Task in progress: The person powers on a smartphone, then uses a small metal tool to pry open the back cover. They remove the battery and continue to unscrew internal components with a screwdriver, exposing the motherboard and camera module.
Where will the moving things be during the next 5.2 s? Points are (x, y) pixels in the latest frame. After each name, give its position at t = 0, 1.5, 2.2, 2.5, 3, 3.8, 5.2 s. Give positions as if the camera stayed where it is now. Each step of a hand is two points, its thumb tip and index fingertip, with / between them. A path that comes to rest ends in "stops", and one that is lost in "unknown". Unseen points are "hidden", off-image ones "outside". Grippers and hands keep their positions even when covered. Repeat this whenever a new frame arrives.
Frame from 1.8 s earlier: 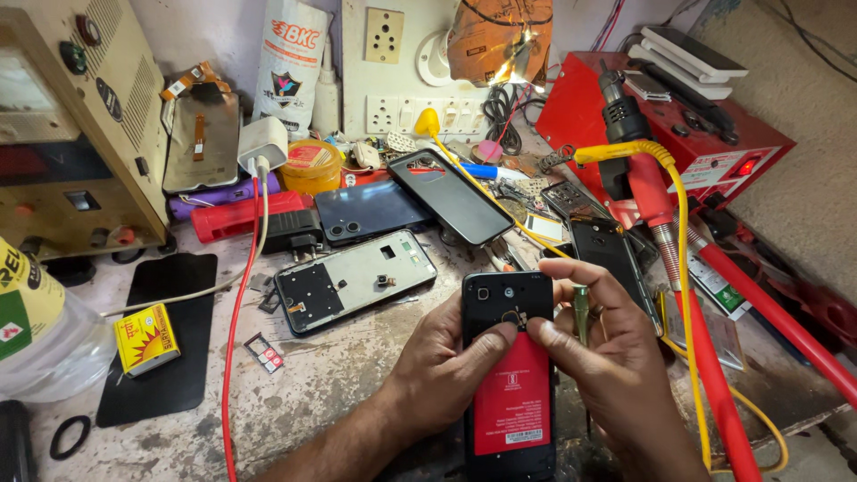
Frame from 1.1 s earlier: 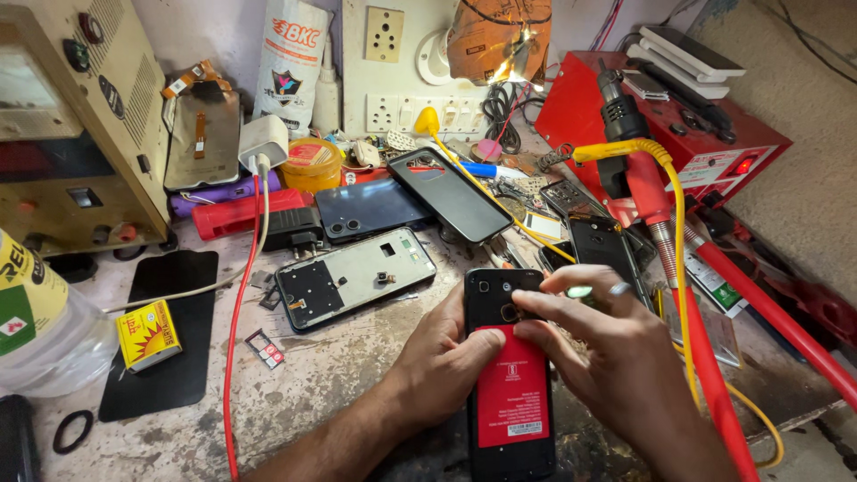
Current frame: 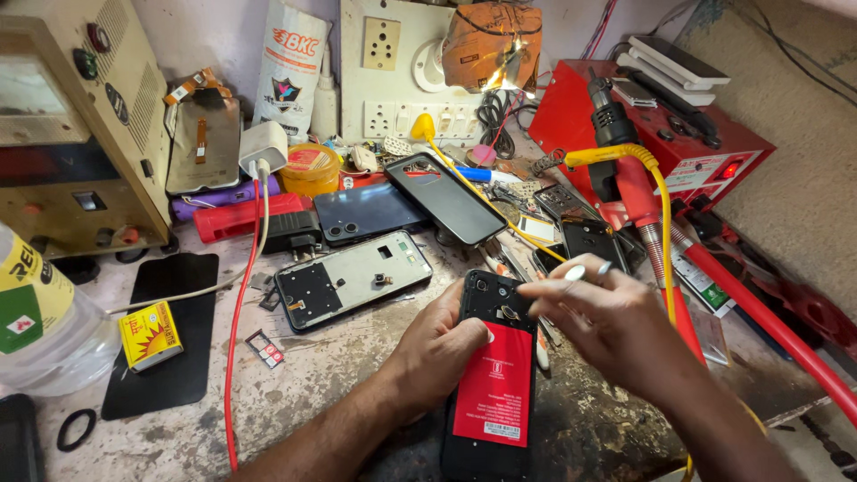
black smartphone with open back: (493, 375) (501, 365) (487, 370) (488, 370) (490, 360) (434, 391) (434, 383)
red phone battery: (494, 383) (502, 371) (488, 381) (490, 381) (492, 366) (430, 397) (441, 381)
green precision screwdriver: (573, 276) (610, 287) (615, 277) (633, 273) (565, 356) (617, 344) (555, 348)
left hand: (482, 329)/(506, 303) (483, 318)/(492, 289) (492, 308)/(500, 308) (497, 312)/(505, 309) (474, 298)/(491, 298) (485, 342)/(467, 307) (457, 459)/(439, 322)
right hand: (539, 312)/(527, 289) (547, 290)/(552, 281) (591, 302)/(598, 296) (608, 291)/(600, 272) (517, 353)/(502, 320) (613, 333)/(676, 291) (528, 365)/(598, 307)

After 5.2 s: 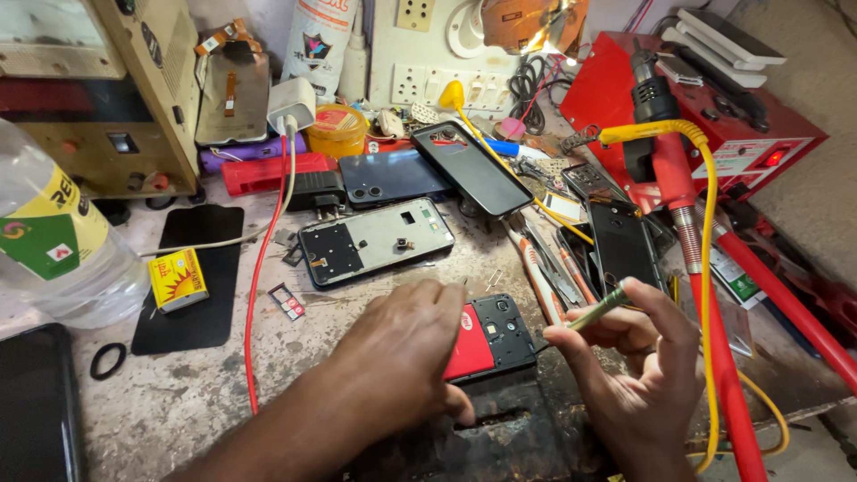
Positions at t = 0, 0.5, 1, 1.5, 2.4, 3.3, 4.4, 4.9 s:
black smartphone with open back: (455, 345) (436, 352) (449, 336) (465, 346) (439, 327) (453, 351) (465, 299) (456, 303)
red phone battery: (463, 344) (432, 351) (446, 335) (465, 346) (438, 327) (451, 351) (465, 305) (457, 307)
green precision screwdriver: (584, 319) (580, 309) (473, 330) (479, 323) (584, 314) hidden (577, 316) (577, 316)
dark metal tweezers: hidden hidden hidden hidden hidden hidden (587, 323) (599, 406)
left hand: (474, 420)/(464, 286) (403, 437)/(384, 286) (434, 407)/(416, 281) (441, 410)/(439, 311) (447, 398)/(406, 280) (471, 478)/(417, 285) (451, 263)/(473, 248) (408, 228)/(488, 255)
right hand: (553, 335)/(635, 280) (546, 322)/(640, 266) (442, 363)/(469, 318) (443, 363)/(491, 308) (573, 319)/(579, 321) (542, 291)/(543, 267) (564, 336)/(575, 320) (534, 383)/(573, 372)

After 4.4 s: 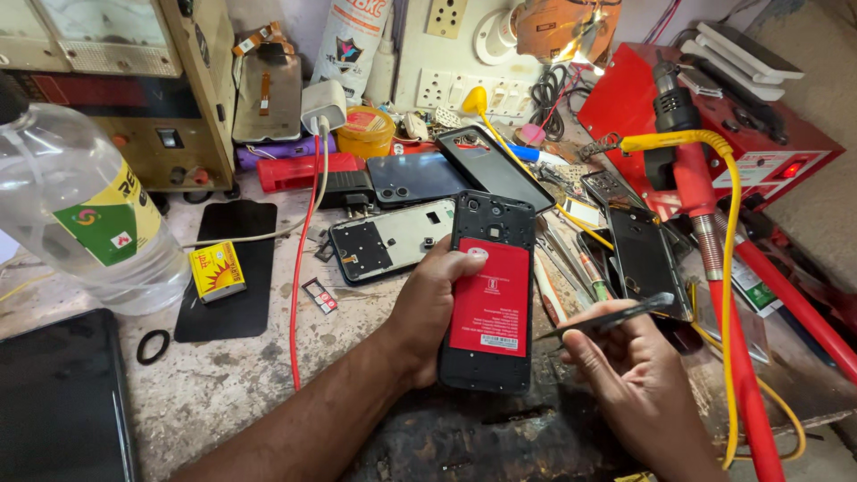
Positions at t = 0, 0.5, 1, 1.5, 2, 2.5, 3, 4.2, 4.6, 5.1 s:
black smartphone with open back: (490, 292) (482, 296) (488, 301) (494, 291) (493, 311) (484, 293) (476, 297) (489, 330) (493, 336) (480, 336)
red phone battery: (490, 297) (479, 297) (485, 303) (493, 292) (513, 275) (505, 296) (496, 296) (625, 347) (617, 335) (569, 328)
dark metal tweezers: (605, 319) (619, 396) (618, 386) (557, 384) (599, 354) (577, 286) (558, 282) stops
left hand: (479, 257)/(498, 244) (438, 223)/(512, 251) (453, 234)/(532, 266) (447, 230)/(533, 254) (467, 247)/(513, 268) (462, 246)/(483, 260) (461, 253)/(487, 262) (487, 298)/(460, 249) (511, 300)/(483, 247) (581, 342)/(590, 321)
right hand: (583, 331)/(593, 316) (555, 374)/(593, 364) (551, 381)/(574, 364) (571, 415)/(560, 373) (575, 402)/(578, 375) (568, 325)/(596, 283) (520, 368)/(509, 319) (606, 370)/(621, 320) (599, 360)/(616, 315) (579, 358)/(585, 334)

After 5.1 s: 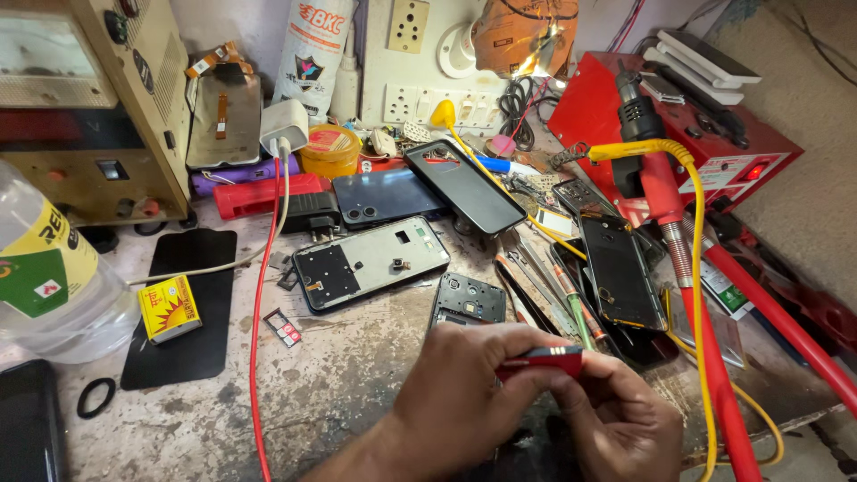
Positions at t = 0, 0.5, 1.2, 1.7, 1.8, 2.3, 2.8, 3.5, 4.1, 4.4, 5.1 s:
black smartphone with open back: (465, 319) (465, 319) (465, 319) (465, 319) (465, 319) (465, 319) (465, 319) (509, 347) (509, 338) (513, 340) (438, 341)
red phone battery: (541, 364) (574, 370) (561, 347) (377, 252) (349, 249) (341, 269) stops
left hand: (555, 377)/(564, 353) (565, 387)/(577, 353) (545, 358)/(552, 335) (359, 214)/(345, 199) (331, 221)/(302, 196) (339, 239)/(325, 212) (401, 277)/(386, 267) (497, 322)/(513, 309) (473, 323)/(500, 283) (475, 307)/(504, 279) (444, 264)/(462, 280)
right hand: (559, 384)/(564, 357) (567, 387)/(563, 354) (587, 349)/(583, 347) (625, 360)/(610, 342) (617, 369)/(596, 355) (514, 404)/(524, 374) (496, 418)/(517, 374) (542, 451)/(568, 359) (549, 435)/(551, 351) (557, 447)/(558, 356) (514, 325)/(542, 278)

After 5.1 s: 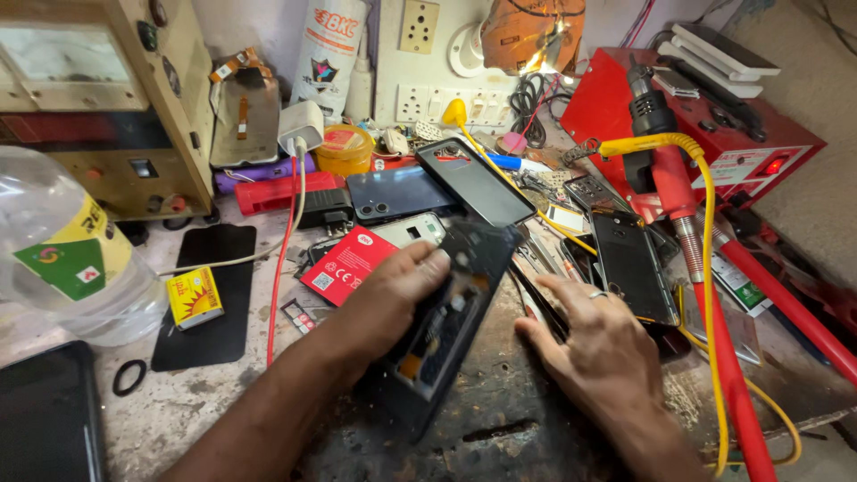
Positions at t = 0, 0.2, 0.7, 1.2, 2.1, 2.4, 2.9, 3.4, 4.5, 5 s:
black smartphone with open back: (442, 328) (448, 377) (479, 351) (477, 341) (469, 340) (473, 341) (476, 340) (473, 341) (475, 346) (466, 344)
green precision screwdriver: (593, 319) (596, 321) (602, 323) (619, 272) (561, 221) (554, 219) (553, 206) (551, 222) (553, 234) (569, 251)
left hand: (450, 256)/(468, 272) (488, 338)/(469, 317) (520, 368)/(489, 305) (485, 408)/(473, 286) (524, 420)/(514, 319) (510, 411)/(509, 333) (505, 396)/(520, 337) (499, 385)/(516, 339) (505, 402)/(508, 311) (548, 354)/(521, 306)
right hand: (521, 317)/(549, 271) (537, 289)/(561, 265) (596, 348)/(613, 338) (603, 304)/(696, 243) (567, 281)/(632, 219) (556, 287)/(614, 224) (550, 286)/(607, 225) (547, 286)/(598, 221) (557, 297)/(596, 235) (554, 292)/(599, 240)

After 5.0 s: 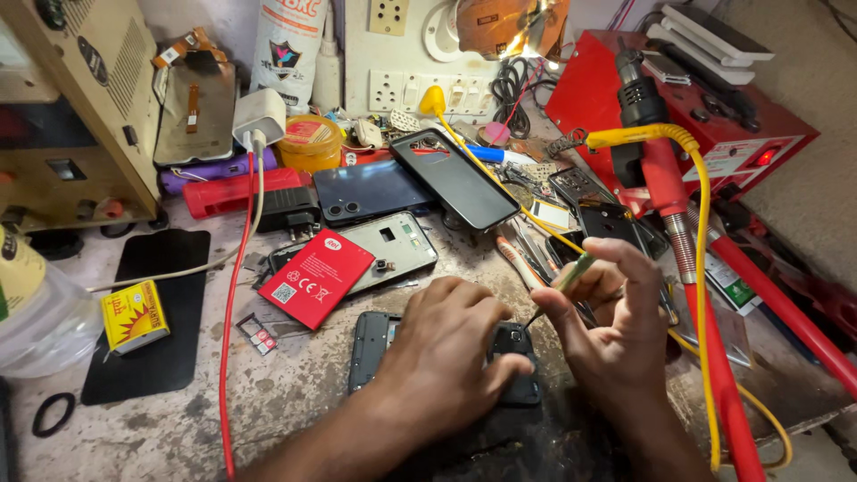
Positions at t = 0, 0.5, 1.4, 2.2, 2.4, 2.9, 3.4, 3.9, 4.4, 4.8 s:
green precision screwdriver: (562, 284) (573, 282) (578, 288) (577, 274) (590, 277) (599, 277) (579, 285) (548, 285) (525, 276) (518, 277)
left hand: (534, 372)/(506, 317) (540, 363)/(531, 326) (534, 334)/(530, 330) (532, 331)/(528, 331) (532, 330)/(527, 330) (504, 281)/(495, 285) (481, 327)/(471, 327) (500, 435)/(469, 255) (491, 428)/(456, 255) (495, 436)/(468, 272)
right hand: (541, 301)/(590, 246) (558, 307)/(607, 247) (562, 302)/(610, 244) (558, 304)/(619, 230) (573, 294)/(643, 235) (578, 289)/(655, 234) (557, 304)/(630, 237) (534, 308)/(590, 248) (492, 307)/(556, 236) (487, 304)/(543, 232)

